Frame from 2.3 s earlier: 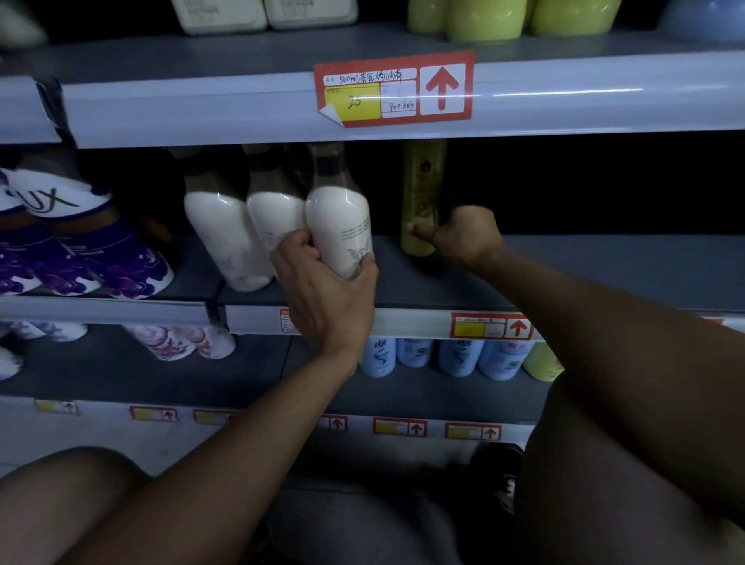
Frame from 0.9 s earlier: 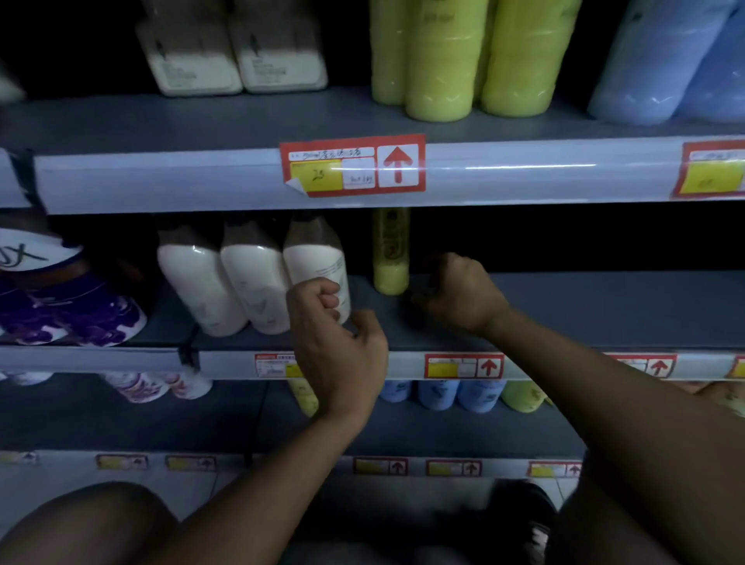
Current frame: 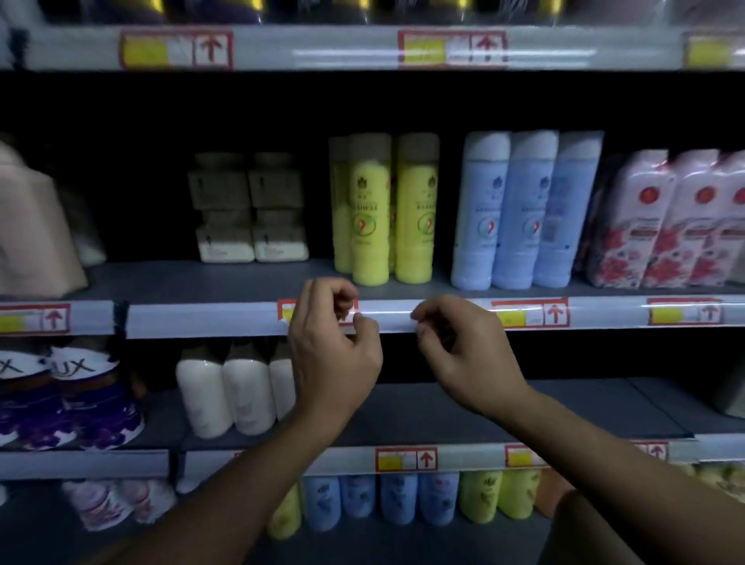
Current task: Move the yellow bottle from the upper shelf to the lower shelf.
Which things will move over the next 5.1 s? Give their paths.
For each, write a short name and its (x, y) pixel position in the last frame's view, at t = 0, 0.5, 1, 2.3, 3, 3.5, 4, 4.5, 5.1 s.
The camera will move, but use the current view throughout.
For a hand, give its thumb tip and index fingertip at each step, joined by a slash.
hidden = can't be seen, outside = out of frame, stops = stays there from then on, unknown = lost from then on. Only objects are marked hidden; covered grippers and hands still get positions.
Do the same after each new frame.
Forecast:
yellow bottle with white cap: (370, 210) (371, 206) (368, 208) (341, 380) (357, 381) (352, 370) (349, 366) stops
yellow bottle with white cap: (417, 209) (420, 200) (411, 205) (441, 396) (413, 383) (393, 362) (388, 358) (382, 355) (381, 356)
left hand: (355, 315)/(352, 300) (385, 245)/(348, 215) (387, 240)/(354, 219) (365, 417)/(325, 378) (373, 405)/(349, 383) (371, 389)/(349, 372) (366, 389)/(340, 374) stops
right hand: (424, 326)/(416, 317) (399, 263)/(422, 238) (399, 248)/(428, 216) (409, 429)/(433, 390) (402, 408)/(423, 380) (385, 380)/(409, 384) (384, 381)/(401, 375) (378, 375)/(391, 365) (375, 376)/(387, 364)

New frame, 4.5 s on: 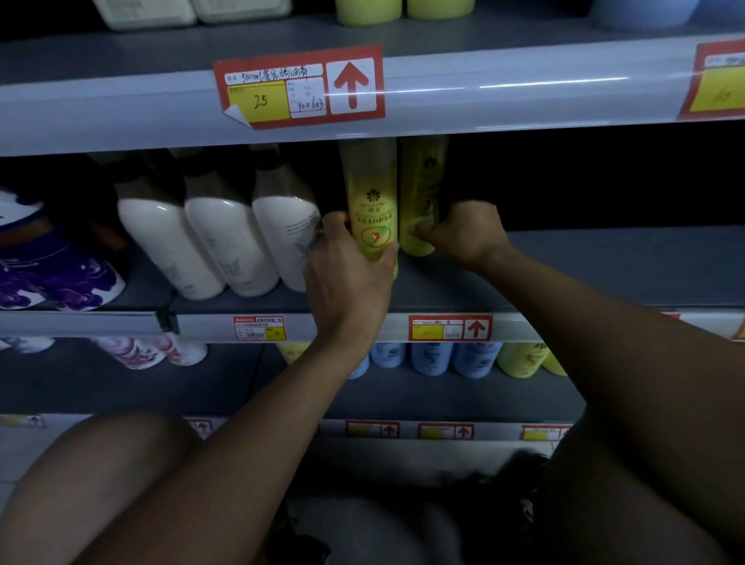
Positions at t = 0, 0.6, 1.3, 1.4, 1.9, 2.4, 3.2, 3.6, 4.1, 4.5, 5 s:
yellow bottle with white cap: (369, 12) (369, 12) (369, 12) (369, 12) (369, 12) (369, 12) (369, 12) (369, 12) outside outside hidden
yellow bottle with white cap: (440, 9) (440, 9) (440, 9) (440, 9) (440, 9) (440, 9) (440, 9) (440, 9) outside outside hidden
left hand: (394, 239)/(353, 221) (396, 240)/(352, 214) (396, 238)/(349, 212) (396, 239)/(350, 212) (387, 251)/(340, 212) (341, 256)/(344, 223) outside outside outside outside outside
right hand: (414, 224)/(432, 209) (409, 225)/(426, 208) (411, 224)/(428, 217) (410, 224)/(427, 215) (424, 249)/(441, 234) (467, 258)/(455, 240) outside outside outside outside outside

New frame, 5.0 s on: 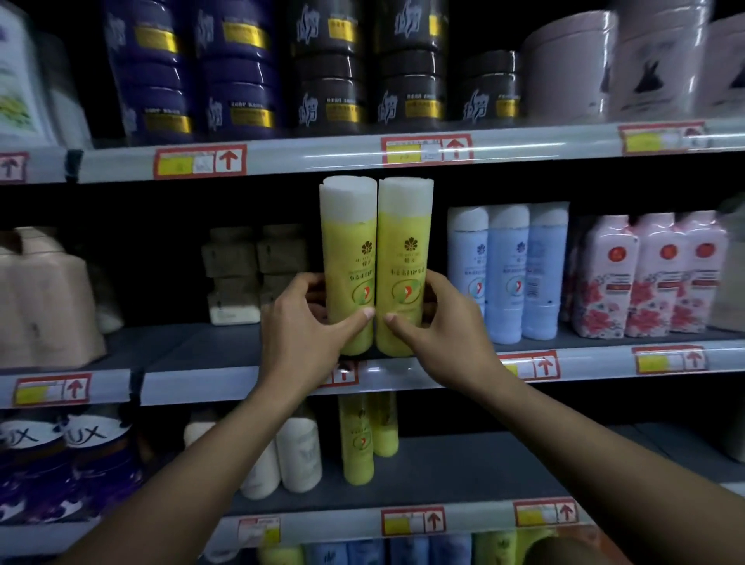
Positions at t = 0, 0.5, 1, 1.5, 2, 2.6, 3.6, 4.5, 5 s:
yellow bottle with white cap: (349, 264) (376, 416) (386, 472) (389, 434) (389, 432) (387, 427) (387, 423) (428, 446) (428, 446)
yellow bottle with white cap: (403, 266) (431, 418) (427, 474) (424, 435) (423, 431) (420, 427) (418, 422) (437, 425) (437, 425)
left hand: (372, 308)/(335, 282) (401, 452)/(360, 424) (408, 510)/(375, 495) (410, 464)/(378, 452) (403, 473)/(375, 464) (399, 460)/(384, 468) (397, 451)/(387, 458) (406, 447)/(405, 453) (420, 436)/(422, 441)
right hand: (388, 316)/(398, 280) (421, 473)/(428, 422) (433, 525)/(428, 476) (426, 476)/(427, 441) (416, 472)/(424, 433) (416, 463)/(432, 431) (410, 454)/(429, 428) (459, 451)/(458, 426) (486, 446)/(475, 433)

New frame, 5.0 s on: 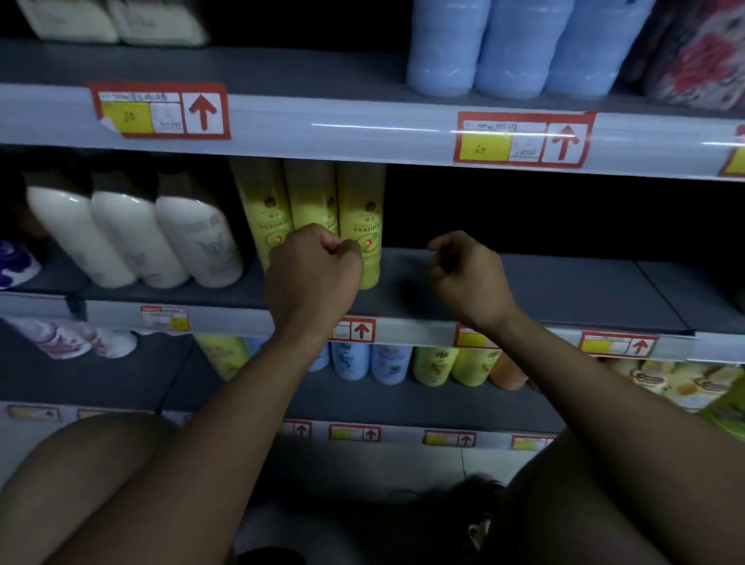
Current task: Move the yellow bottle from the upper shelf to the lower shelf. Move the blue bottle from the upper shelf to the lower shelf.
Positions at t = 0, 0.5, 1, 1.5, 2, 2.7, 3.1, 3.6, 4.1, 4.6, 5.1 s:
blue bottle with white cap: (448, 44) (448, 44) (448, 44) (448, 44) outside outside (539, 109) (463, 309) (457, 248) (443, 232) (444, 232)
blue bottle with white cap: (598, 44) (598, 44) (598, 44) (598, 44) outside outside (657, 179) (563, 327) (522, 255) (504, 236) (505, 237)
left hand: (344, 238)/(349, 247) (410, 228)/(416, 243) (466, 41)/(467, 51) outside outside outside (600, 217)/(515, 94) (487, 357)/(452, 306) (475, 275)/(443, 240) (459, 261)/(430, 238) (458, 269)/(430, 238)
right hand: (440, 264)/(432, 248) (508, 274)/(498, 265) (650, 77)/(641, 48) (627, 8)/outside outside outside (605, 272)/(660, 166) (518, 374)/(552, 303) (487, 272)/(518, 237) (465, 272)/(509, 243) (487, 281)/(514, 248)

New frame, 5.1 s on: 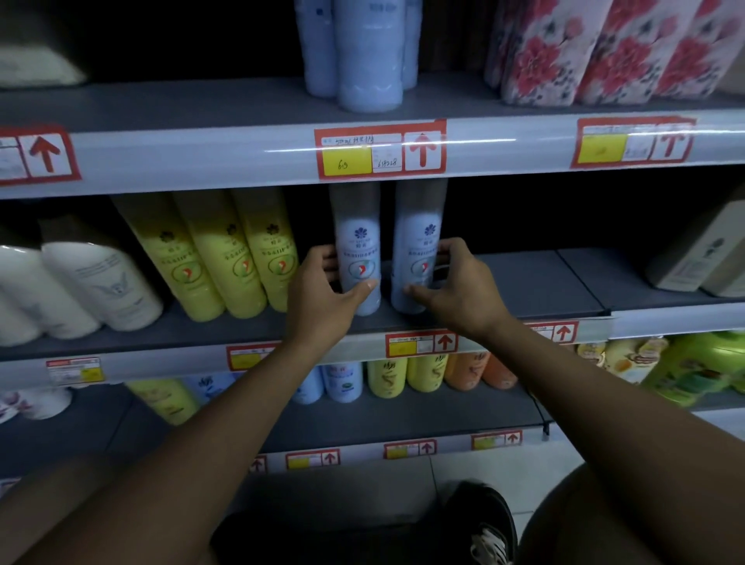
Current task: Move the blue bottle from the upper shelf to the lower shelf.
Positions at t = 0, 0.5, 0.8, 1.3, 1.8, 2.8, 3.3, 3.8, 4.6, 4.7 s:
blue bottle with white cap: (417, 243) (408, 239) (409, 236) (410, 233) (397, 232) (394, 233) (393, 243) stops
left hand: (375, 280)/(344, 253) (374, 271)/(352, 252) (371, 263)/(349, 252) (374, 255)/(352, 249) (360, 251)/(339, 256) (367, 254)/(342, 255) (349, 269)/(332, 238) (301, 212)/(302, 176) outside outside
right hand: (407, 288)/(429, 253) (396, 274)/(425, 248) (397, 265)/(424, 257) (403, 262)/(417, 254) (389, 260)/(405, 253) (384, 261)/(404, 255) (401, 277)/(426, 239) (430, 198)/(434, 182) (352, 4)/outside (342, 2)/outside

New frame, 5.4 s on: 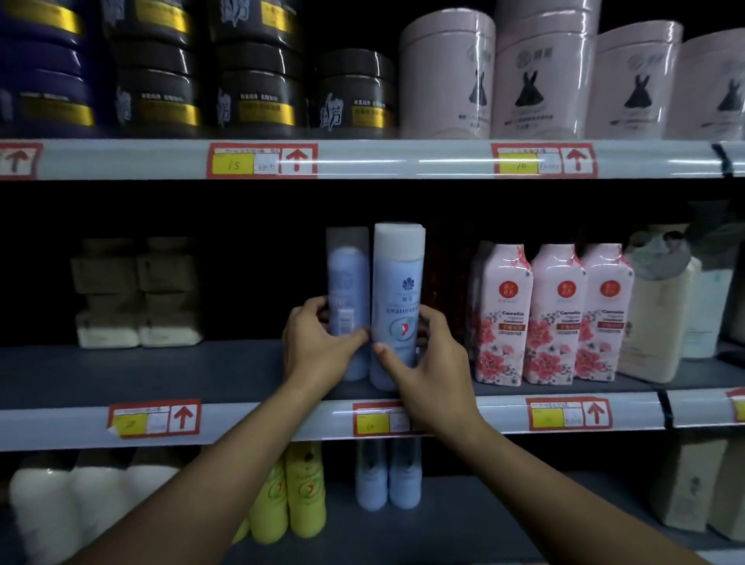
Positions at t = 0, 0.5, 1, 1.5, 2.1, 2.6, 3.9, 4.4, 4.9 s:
blue bottle with white cap: (397, 305) (410, 299) (453, 416) outside (429, 514) (416, 478) (410, 467) stops
blue bottle with white cap: (348, 303) (320, 292) (309, 449) outside (365, 523) (371, 478) (370, 468) stops
left hand: (374, 330)/(338, 304) (352, 324)/(296, 283) (366, 449)/(303, 403) outside (395, 550)/(354, 508) (401, 506)/(359, 472) (387, 507)/(355, 476) stops
right hand: (379, 346)/(410, 306) (386, 359)/(427, 302) (424, 485)/(465, 413) outside outside/(439, 519) (406, 521)/(425, 482) (408, 513)/(421, 467) (407, 511)/(426, 476) (407, 509)/(425, 474)

